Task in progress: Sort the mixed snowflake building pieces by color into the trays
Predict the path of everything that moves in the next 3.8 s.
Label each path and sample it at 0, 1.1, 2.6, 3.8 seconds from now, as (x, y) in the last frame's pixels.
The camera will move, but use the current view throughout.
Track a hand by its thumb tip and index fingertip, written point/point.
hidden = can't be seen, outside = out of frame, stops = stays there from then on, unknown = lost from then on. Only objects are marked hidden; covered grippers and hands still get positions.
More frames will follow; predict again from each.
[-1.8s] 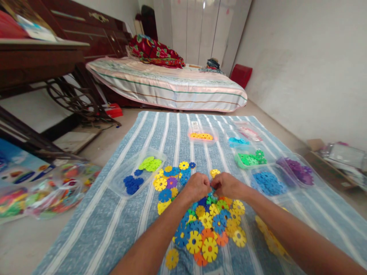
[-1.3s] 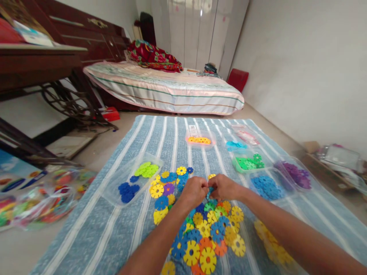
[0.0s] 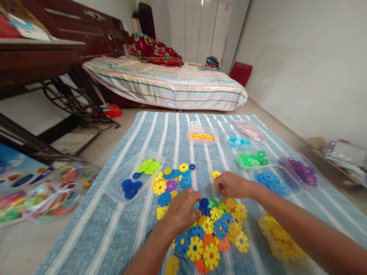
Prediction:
dark blue snowflake pieces: (204, 205) (204, 214) (126, 191) hidden
left hand: (197, 213)/(200, 203) (198, 222)/(199, 214) (121, 199)/(119, 193) (166, 232)/(170, 219)
right hand: (223, 194)/(221, 193) (208, 219)/(204, 208) (128, 185)/(130, 184) (187, 213)/(193, 221)

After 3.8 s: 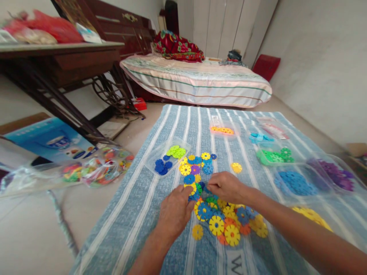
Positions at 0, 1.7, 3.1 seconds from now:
yellow snowflake piece: hidden (207, 198) (212, 189)
left hand: (192, 202)/(194, 193) (191, 181)/(189, 185) (220, 192)/(214, 196)
right hand: (209, 190)/(214, 197) (263, 211)/(266, 209) (265, 206)/(261, 199)

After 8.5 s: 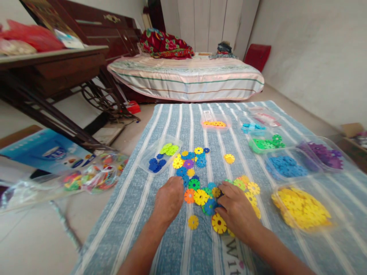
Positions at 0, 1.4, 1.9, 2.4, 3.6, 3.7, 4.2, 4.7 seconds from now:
bunch of blue snowflake pieces: (210, 207) (210, 204) (215, 202) (286, 164) hidden hidden hidden hidden
blue snowflake piece: hidden (181, 172) (181, 172) (181, 172) (182, 174) (182, 169) (187, 166) hidden
bunch of blue snowflake pieces: hidden hidden hidden (198, 156) (198, 156) (198, 156) (196, 153) (189, 154)
left hand: (180, 184)/(183, 187) (196, 193)/(196, 206) (209, 196)/(209, 211) (180, 174)/(175, 173) (180, 175)/(182, 175) (181, 170)/(183, 167) (185, 167)/(185, 166) (188, 169)/(188, 170)
right hand: (217, 207)/(216, 207) (214, 203)/(215, 207) (212, 205)/(211, 202) (281, 163)/(280, 161) (278, 161)/(277, 161) (260, 160)/(259, 158) (196, 153)/(200, 153) (192, 151)/(195, 157)

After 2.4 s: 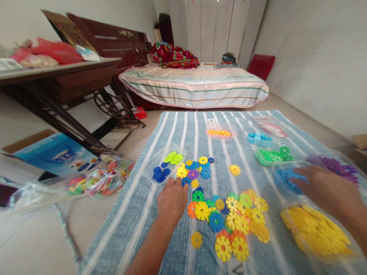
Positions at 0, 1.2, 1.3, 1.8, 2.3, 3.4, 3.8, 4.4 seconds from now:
blue snowflake piece: (186, 181) (187, 185) (187, 179) (192, 176) hidden hidden hidden hidden
bunch of blue snowflake pieces: (205, 171) (205, 171) (205, 171) (202, 163) (195, 164) (217, 164) (292, 172) hidden
left hand: (185, 185)/(180, 182) (185, 186)/(187, 185) (186, 180)/(188, 177) (190, 177)/(190, 176) (193, 180)/(193, 180) (194, 181)/(194, 180) (196, 180)/(195, 180) (198, 181)/(201, 181)
right hand: (292, 178)/(291, 175) (289, 176)/(288, 176) (270, 174)/(268, 172) (201, 163)/(206, 162) (198, 161)/(200, 167) (224, 167)/(222, 167) (290, 170)/(295, 169) (205, 182)/(203, 180)

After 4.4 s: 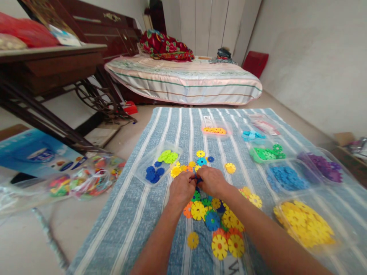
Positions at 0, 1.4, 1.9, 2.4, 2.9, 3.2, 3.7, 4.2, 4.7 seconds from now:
blue snowflake piece: (212, 221) (223, 211) (298, 174) hidden hidden hidden hidden hidden hidden
yellow snowflake piece: hidden hidden hidden (229, 212) (232, 209) (230, 204) (289, 207) hidden hidden
left hand: (193, 181)/(196, 181) (222, 216)/(217, 222) (235, 217)/(228, 213) (225, 213)/(226, 215) (231, 209)/(225, 214) (230, 203)/(226, 208) (290, 214)/(289, 215) (231, 200)/(228, 198) (235, 201)/(235, 203)
right hand: (201, 182)/(199, 179) (225, 220)/(224, 222) (296, 177)/(293, 173) (260, 222)/(251, 215) (256, 219)/(246, 215) (253, 218)/(246, 213) (321, 209)/(305, 197) (251, 217)/(239, 207) (247, 209)/(240, 203)

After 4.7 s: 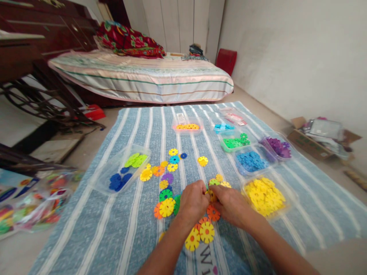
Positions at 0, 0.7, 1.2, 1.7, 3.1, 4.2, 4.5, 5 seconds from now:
bunch of yellow snowflake pieces: (211, 194) (269, 185) hidden hidden hidden hidden hidden hidden
yellow snowflake piece: hidden (226, 183) (222, 175) (221, 167) hidden hidden hidden hidden
orange snowflake pieces: hidden (212, 210) (212, 210) (212, 210) (209, 209) (191, 124) hidden hidden
yellow snowflake piece: (192, 239) (192, 239) (192, 239) (192, 239) (192, 239) (193, 249) (187, 248) (181, 237)
left hand: (206, 195)/(206, 197) (230, 176)/(230, 174) (224, 178)/(222, 175) (222, 171)/(222, 171) (187, 214)/(186, 219) (186, 258)/(187, 254) (184, 250)/(184, 253) (178, 237)/(179, 245)
right hand: (217, 200)/(211, 196) (268, 188)/(261, 180) (224, 197)/(222, 184) (228, 196)/(223, 196) (215, 213)/(211, 210) (192, 125)/(195, 122) (209, 180)/(206, 178) (217, 185)/(216, 186)

